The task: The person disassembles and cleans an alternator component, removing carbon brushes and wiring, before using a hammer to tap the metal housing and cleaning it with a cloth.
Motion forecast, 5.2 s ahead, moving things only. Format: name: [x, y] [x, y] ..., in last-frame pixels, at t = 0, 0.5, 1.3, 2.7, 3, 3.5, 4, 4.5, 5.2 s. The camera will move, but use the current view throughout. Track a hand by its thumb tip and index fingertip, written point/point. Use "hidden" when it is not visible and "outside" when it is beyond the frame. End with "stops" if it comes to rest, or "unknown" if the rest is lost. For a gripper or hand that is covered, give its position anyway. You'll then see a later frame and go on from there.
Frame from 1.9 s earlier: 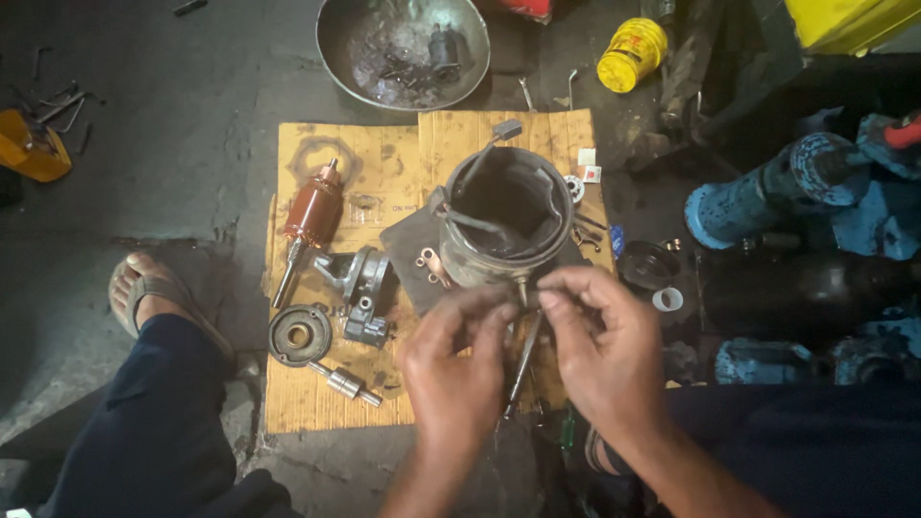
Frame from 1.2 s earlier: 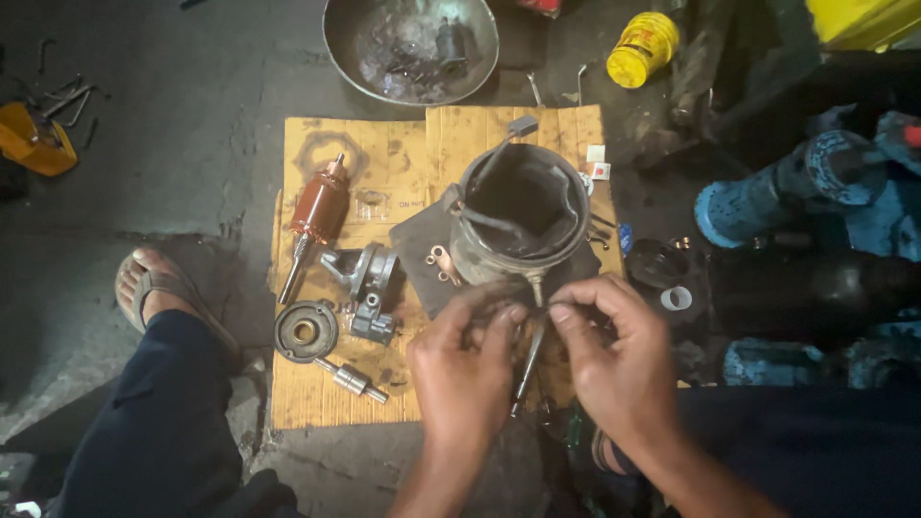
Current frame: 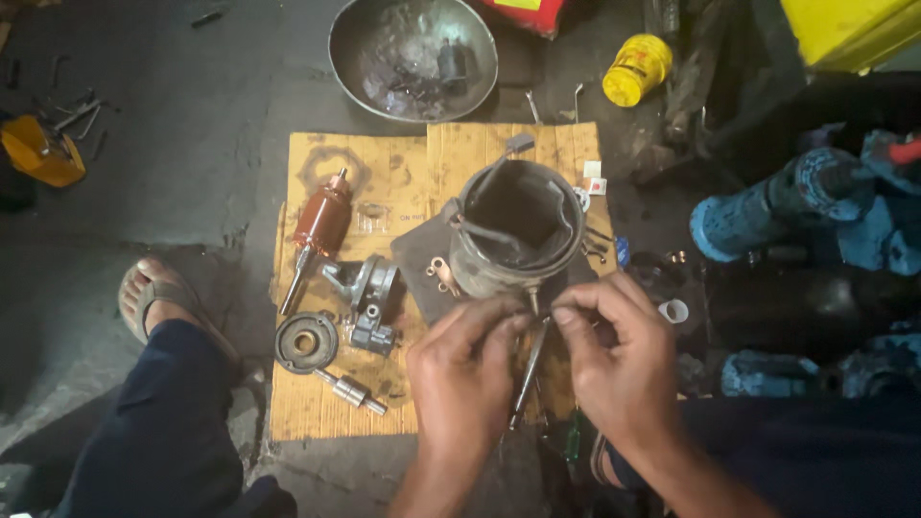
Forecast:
left hand: [506, 313]/[513, 297] [508, 317]/[511, 302] [503, 317]/[508, 299] [509, 311]/[511, 292] [510, 310]/[512, 293] [514, 312]/[516, 294] [523, 321]/[526, 303] [522, 314]/[520, 300] [509, 321]/[511, 307]
right hand: [562, 305]/[559, 300] [565, 308]/[565, 300] [563, 309]/[561, 300] [565, 308]/[563, 300] [562, 307]/[563, 298] [563, 313]/[561, 305] [563, 323]/[561, 316] [560, 325]/[560, 317] [556, 327]/[555, 320]

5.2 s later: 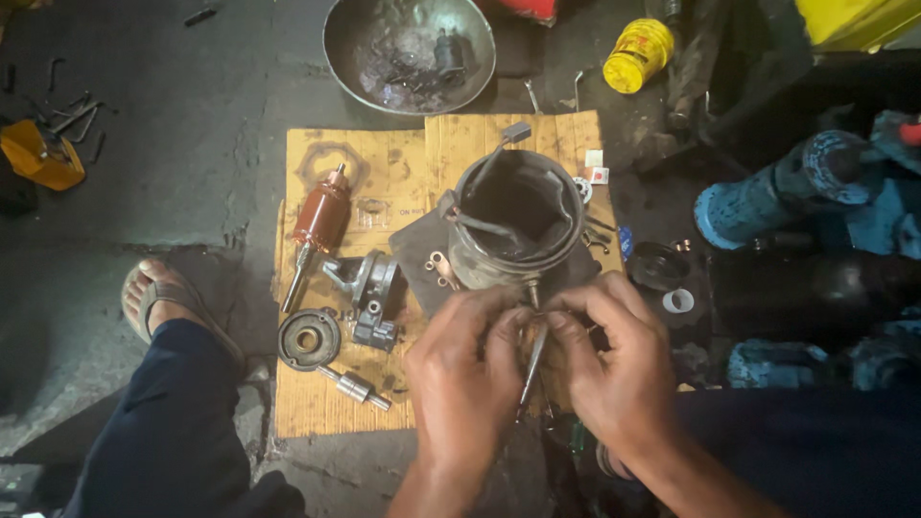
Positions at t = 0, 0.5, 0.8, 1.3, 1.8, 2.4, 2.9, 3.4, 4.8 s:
thin strip of emery cloth: [540, 314] [542, 306] [538, 298] [543, 302] [543, 334] [438, 428] [525, 400] [519, 346] [533, 306]
left hand: [509, 308]/[511, 293] [514, 297]/[513, 282] [510, 288]/[509, 273] [508, 303]/[517, 282] [514, 340]/[508, 322] [400, 452]/[389, 434] [502, 439]/[498, 425] [498, 342]/[491, 320] [521, 341]/[531, 353]
right hand: [557, 314]/[556, 307] [555, 310]/[553, 305] [560, 303]/[554, 296] [561, 308]/[561, 290] [571, 338]/[573, 324] [466, 414]/[468, 387] [536, 382]/[534, 355] [538, 358]/[526, 345] [551, 299]/[547, 299]

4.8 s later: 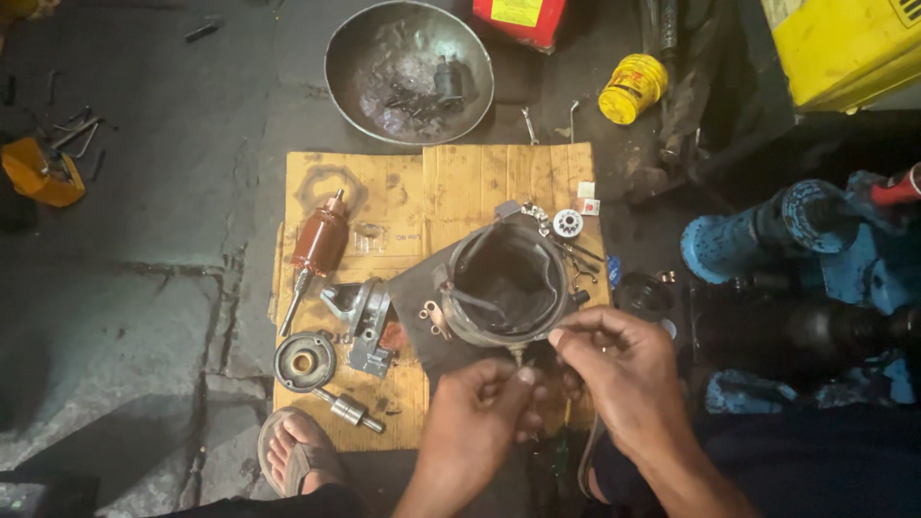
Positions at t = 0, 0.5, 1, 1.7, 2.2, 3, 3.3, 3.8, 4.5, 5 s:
cylindrical metal motor housing with brush leads: [505, 288] [505, 288] [505, 288] [505, 288] [521, 285] [519, 275] [516, 277] [511, 274] [507, 269] [507, 267]
thin strip of emery cloth: [541, 342] [543, 331] [618, 272] [563, 357] [580, 347] [548, 354] [569, 330] [578, 313] [590, 285] [584, 276]
left hand: [530, 376]/[538, 385] [523, 361]/[538, 368] [524, 360]/[534, 368] [504, 344]/[474, 322] [513, 354]/[513, 284] [528, 346]/[488, 288] [540, 345]/[492, 297] [551, 331]/[491, 311] [525, 336]/[494, 299] [535, 327]/[508, 302]
right hand: [558, 338]/[554, 336] [567, 331]/[563, 334] [626, 281]/[621, 281] [576, 353]/[583, 326] [586, 342]/[582, 334] [559, 364]/[560, 340] [581, 330]/[579, 319] [578, 316]/[577, 312] [583, 290]/[582, 281] [581, 283]/[583, 283]

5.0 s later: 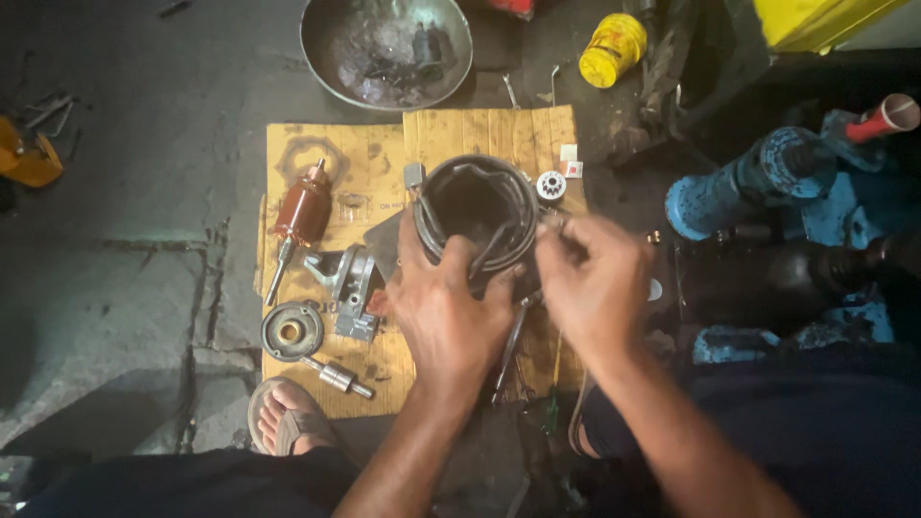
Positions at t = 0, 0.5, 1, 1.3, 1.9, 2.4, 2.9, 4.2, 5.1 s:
cylindrical metal motor housing with brush leads: [478, 219] [478, 223] [479, 234] [482, 229] [481, 228] [476, 233] [478, 238] [490, 247] [494, 245]
thin strip of emery cloth: [551, 222] [544, 250] [553, 257] [555, 244] [555, 244] [555, 258] [557, 255] [554, 270] [573, 253]
left hand: [506, 276]/[477, 251] [509, 286]/[473, 230] [518, 292]/[481, 254] [527, 274]/[484, 252] [499, 287]/[477, 248] [499, 288]/[474, 255] [504, 294]/[485, 259] [514, 305]/[447, 213] [498, 288]/[488, 241]
right hand: [548, 229]/[551, 230] [542, 252]/[547, 252] [553, 261]/[559, 262] [552, 250]/[561, 249] [549, 248]/[551, 252] [548, 261]/[555, 270] [552, 261]/[553, 258] [545, 278]/[546, 275] [553, 263]/[548, 264]

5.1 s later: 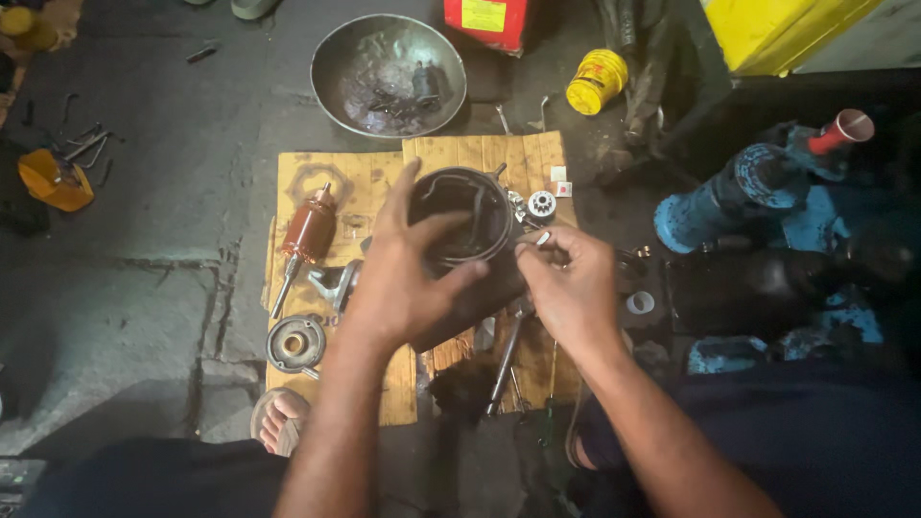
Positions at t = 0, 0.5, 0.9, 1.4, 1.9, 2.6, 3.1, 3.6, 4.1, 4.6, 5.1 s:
cylindrical metal motor housing with brush leads: [459, 223] [460, 223] [463, 221] [463, 225] [458, 223] [465, 211] [473, 293] [465, 243] [474, 235] [476, 222] [468, 229]
thin strip of emery cloth: [535, 239] [522, 250] [527, 233] [500, 165] [537, 228] [528, 238] [537, 240] [546, 242] [556, 243] [551, 212] [552, 217]
left hand: [468, 267]/[459, 226] [474, 283]/[441, 240] [489, 272]/[447, 239] [494, 272]/[446, 237] [494, 272]/[447, 242] [481, 263]/[432, 189] [449, 296]/[432, 257] [451, 271]/[454, 258] [456, 297]/[455, 265] [484, 287]/[465, 244] [395, 279]/[409, 200]
right hand: [518, 248]/[514, 250] [516, 250]/[520, 247] [518, 233]/[522, 234] [502, 165]/[502, 157] [528, 233]/[526, 227] [534, 240]/[531, 249] [544, 314]/[542, 309] [554, 273]/[554, 264] [552, 253]/[546, 243] [543, 218]/[540, 210] [544, 225]/[537, 221]

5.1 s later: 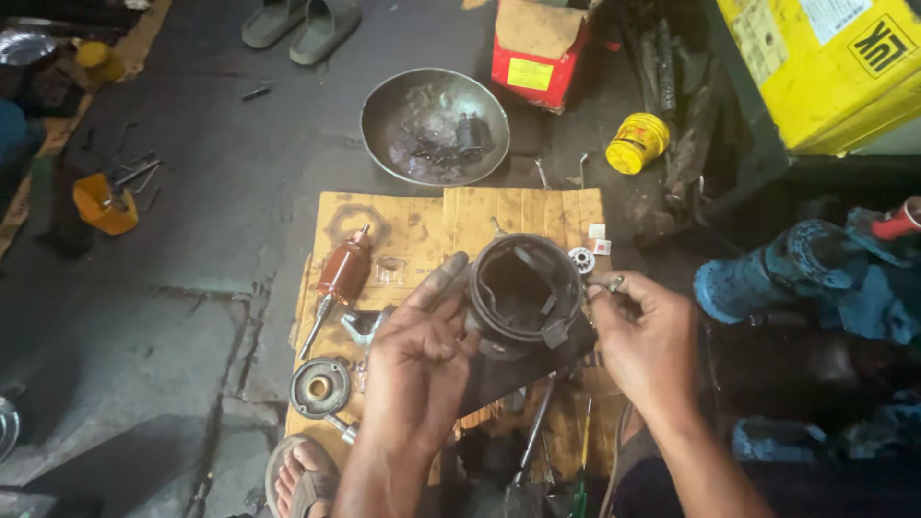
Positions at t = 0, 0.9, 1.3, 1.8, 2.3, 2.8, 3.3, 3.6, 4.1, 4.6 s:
thin strip of emery cloth: [606, 285] [590, 281] [589, 279] [592, 291] [596, 304] [580, 313] hidden hidden hidden hidden
left hand: [445, 344]/[459, 257] [486, 478]/[493, 434] [484, 456]/[488, 445] [474, 455]/[475, 410] [398, 403]/[402, 382] [428, 424]/[413, 370] [418, 377]/[379, 308] [462, 396]/[414, 300] [520, 361]/[476, 245] [526, 361]/[498, 248]
right hand: [597, 292]/[588, 287] [581, 288]/[574, 278] [580, 288]/[573, 281] [584, 300]/[579, 289] [590, 307]/[591, 296] [573, 318]/[568, 318] [594, 365]/[581, 368] [559, 423]/[561, 430] [506, 421]/[531, 402] [523, 405]/[536, 405]

